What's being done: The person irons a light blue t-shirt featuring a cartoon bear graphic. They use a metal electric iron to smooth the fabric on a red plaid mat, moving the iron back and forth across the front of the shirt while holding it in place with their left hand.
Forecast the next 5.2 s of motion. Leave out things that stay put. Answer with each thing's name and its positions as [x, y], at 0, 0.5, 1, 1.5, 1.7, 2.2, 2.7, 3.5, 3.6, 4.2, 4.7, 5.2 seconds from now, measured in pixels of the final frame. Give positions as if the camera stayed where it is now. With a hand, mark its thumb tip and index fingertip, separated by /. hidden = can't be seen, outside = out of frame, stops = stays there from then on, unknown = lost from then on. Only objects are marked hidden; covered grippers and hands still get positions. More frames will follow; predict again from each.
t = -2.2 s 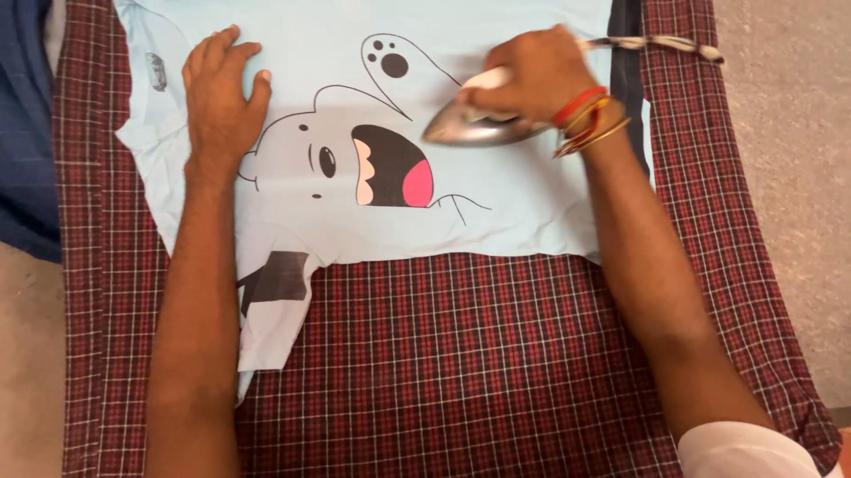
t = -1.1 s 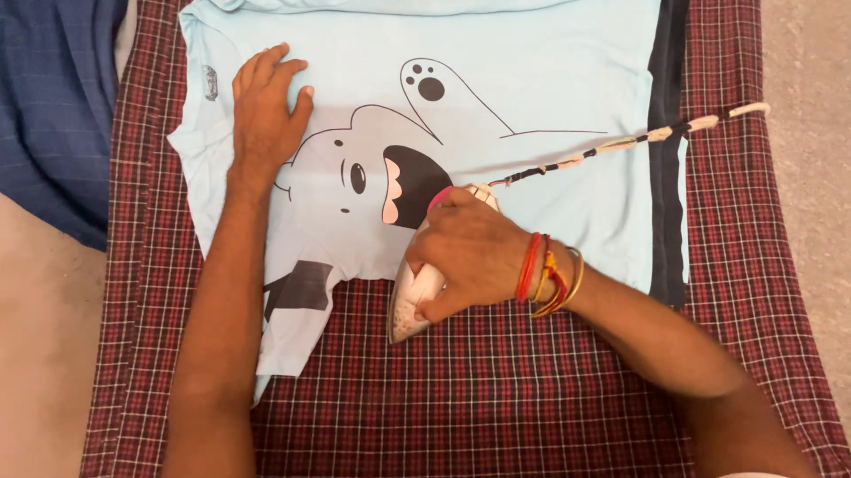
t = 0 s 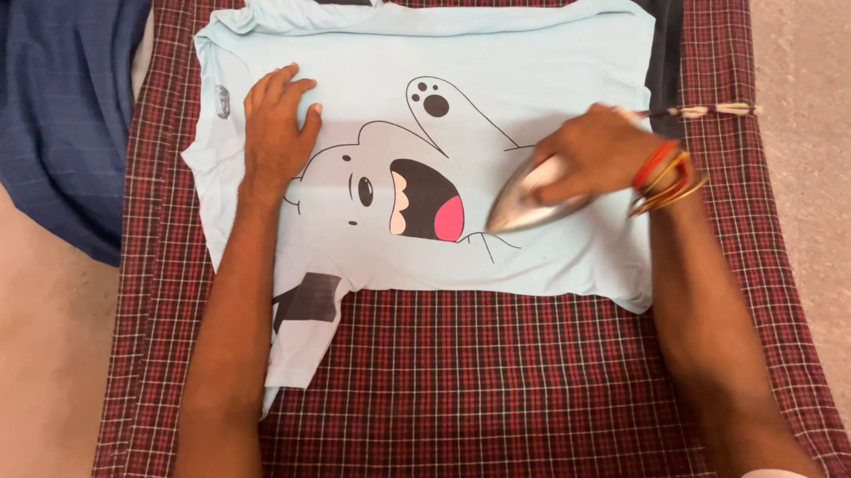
metal electric iron with white handle: [552, 186] [429, 251] [570, 126] [557, 156] [503, 193] [422, 161] [383, 111] [405, 220] [376, 199] [385, 202] [485, 254] [414, 160]
left hand: [317, 111]/[311, 85] [318, 111]/[313, 85] [318, 109]/[312, 83] [316, 108]/[312, 83] [317, 109]/[312, 83] [263, 115]/[249, 89] stops
right hand: [538, 200]/[540, 172] [417, 277]/[422, 243] [547, 109]/[574, 94] [543, 159]/[556, 134] [485, 207]/[497, 177] [387, 151]/[427, 134] [344, 101]/[349, 90] [378, 226]/[409, 194] [344, 198]/[382, 173] [355, 203]/[393, 178] [463, 261]/[495, 232] [389, 150]/[419, 123]

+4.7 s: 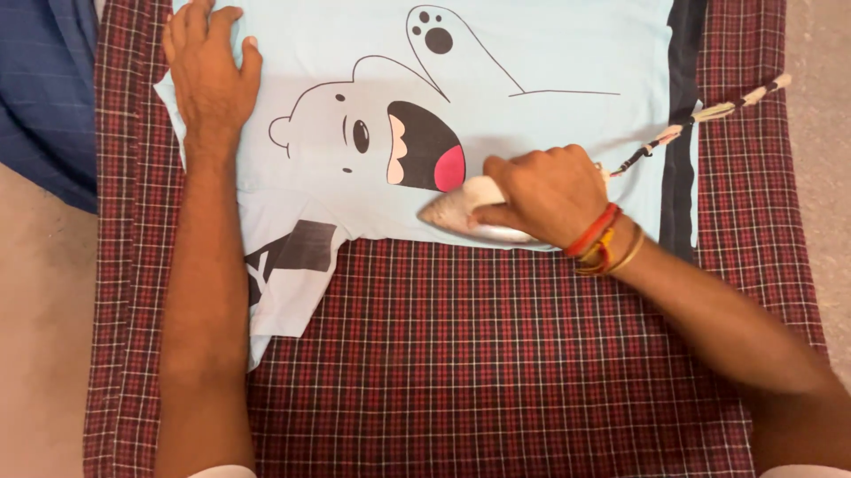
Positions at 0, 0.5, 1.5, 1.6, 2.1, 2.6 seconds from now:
metal electric iron with white handle: [495, 210] [421, 107] [492, 199] [475, 177] [382, 66] [380, 89]
right hand: [472, 217]/[506, 187] [394, 96]/[427, 65] [462, 201]/[498, 173] [445, 177]/[480, 148] [350, 46]/[382, 36] [347, 74]/[378, 52]

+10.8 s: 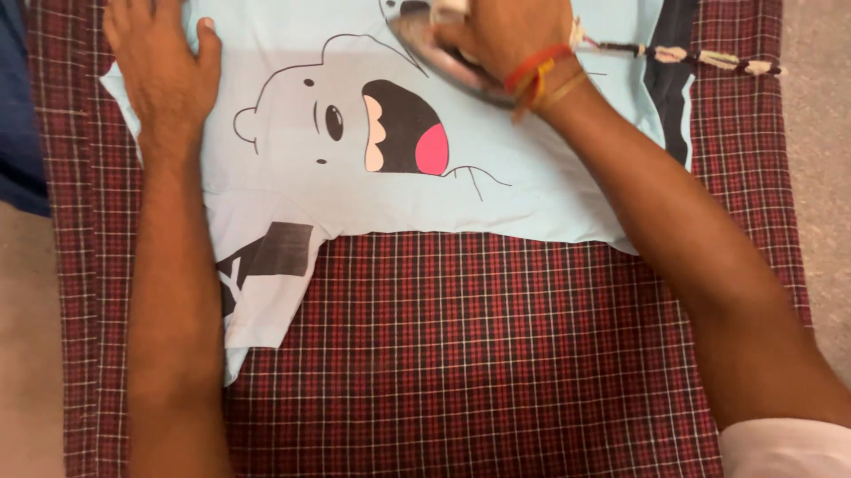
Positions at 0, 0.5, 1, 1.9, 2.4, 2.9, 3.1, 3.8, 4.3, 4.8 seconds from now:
metal electric iron with white handle: hidden hidden [468, 115] [426, 84] [404, 68] [343, 52] [409, 69] [553, 88] [404, 70] [363, 41]

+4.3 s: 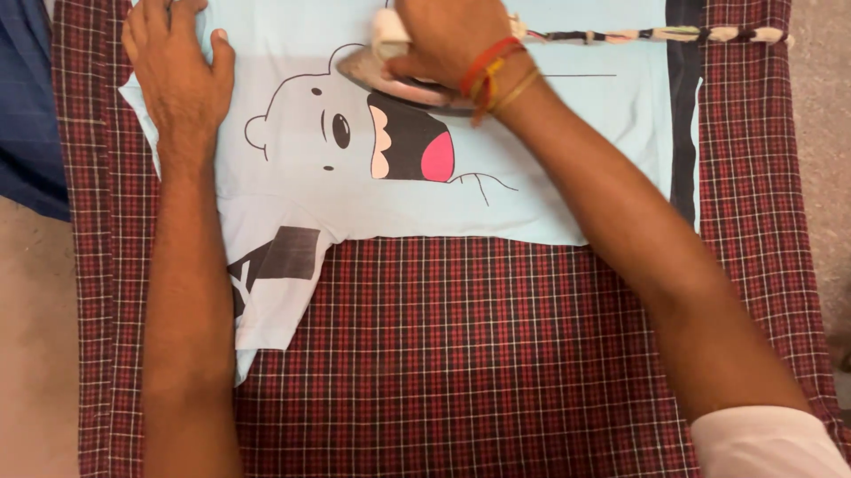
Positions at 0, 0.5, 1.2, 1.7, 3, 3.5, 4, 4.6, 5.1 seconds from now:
metal electric iron with white handle: [412, 69] [372, 40] [572, 98] [447, 84] [340, 159] [313, 87] [372, 146] [466, 71] [454, 52]
right hand: [394, 62]/[414, 21] [353, 39]/[381, 12] [547, 99]/[583, 52] [427, 89]/[454, 49] [315, 167]/[345, 130] [284, 88]/[312, 50] [355, 140]/[381, 112] [439, 65]/[483, 31] [429, 50]/[464, 15]

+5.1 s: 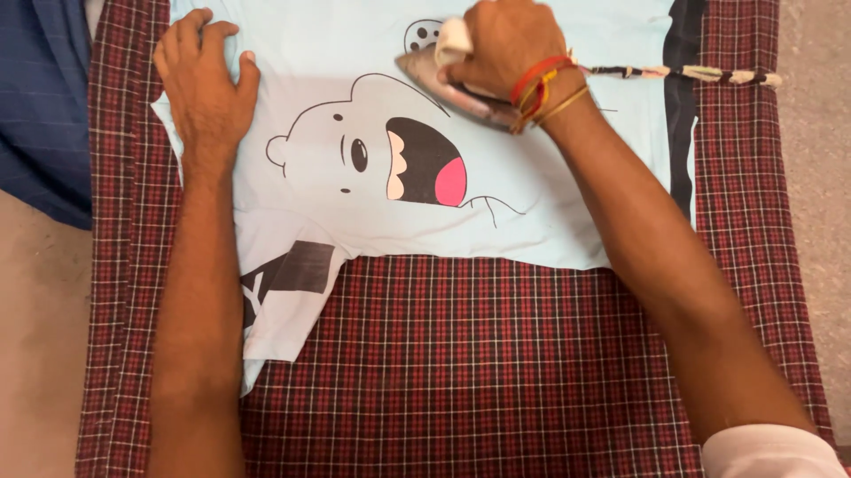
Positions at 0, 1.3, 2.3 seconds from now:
metal electric iron with white handle: [468, 77] [384, 22] [347, 87]
left hand: [241, 64]/[228, 36] [234, 58]/[209, 23] [282, 9]/[280, 31]
right hand: [445, 75]/[479, 45] [369, 31]/[388, 6] [301, 36]/[314, 26]

